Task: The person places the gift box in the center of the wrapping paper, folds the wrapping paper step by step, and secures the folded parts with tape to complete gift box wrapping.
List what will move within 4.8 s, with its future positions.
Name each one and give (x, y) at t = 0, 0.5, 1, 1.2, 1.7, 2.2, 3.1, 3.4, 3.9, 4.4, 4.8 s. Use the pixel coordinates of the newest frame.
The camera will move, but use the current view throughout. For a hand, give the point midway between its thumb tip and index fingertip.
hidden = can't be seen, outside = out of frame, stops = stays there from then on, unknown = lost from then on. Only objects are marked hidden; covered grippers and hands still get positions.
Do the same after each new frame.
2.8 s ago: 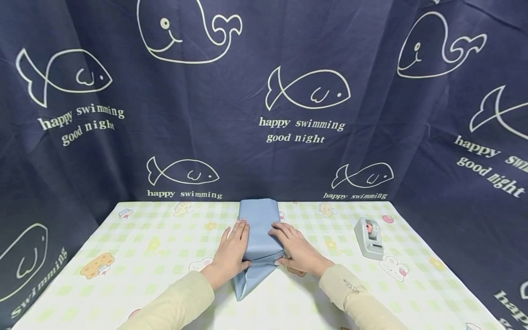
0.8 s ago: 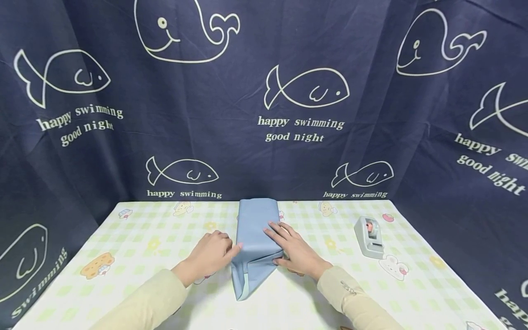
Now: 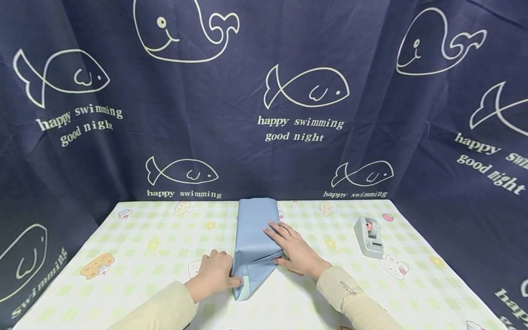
left hand: (240, 282) (241, 283) (241, 269) (241, 267) (241, 268) (241, 280) (243, 284) (234, 255) (241, 245) (247, 245) (249, 244)

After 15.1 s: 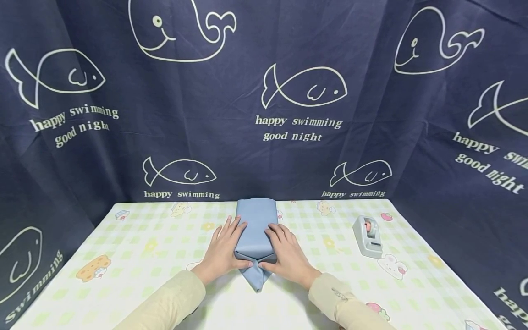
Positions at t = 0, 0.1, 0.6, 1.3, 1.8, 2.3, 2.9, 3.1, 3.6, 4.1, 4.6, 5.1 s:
right hand: (267, 248) (267, 248) (266, 247) (266, 247) (270, 246) (273, 248) (273, 249) (272, 249) (271, 261) (270, 283) (271, 290) (272, 292)

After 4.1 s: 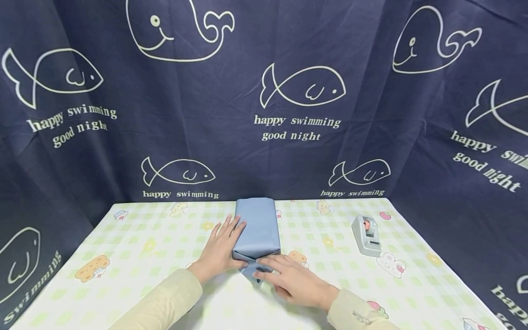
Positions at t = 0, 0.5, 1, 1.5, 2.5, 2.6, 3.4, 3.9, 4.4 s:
right hand: (269, 282) (270, 289) (271, 291) (271, 292) (270, 286) (271, 281) (271, 261) stops

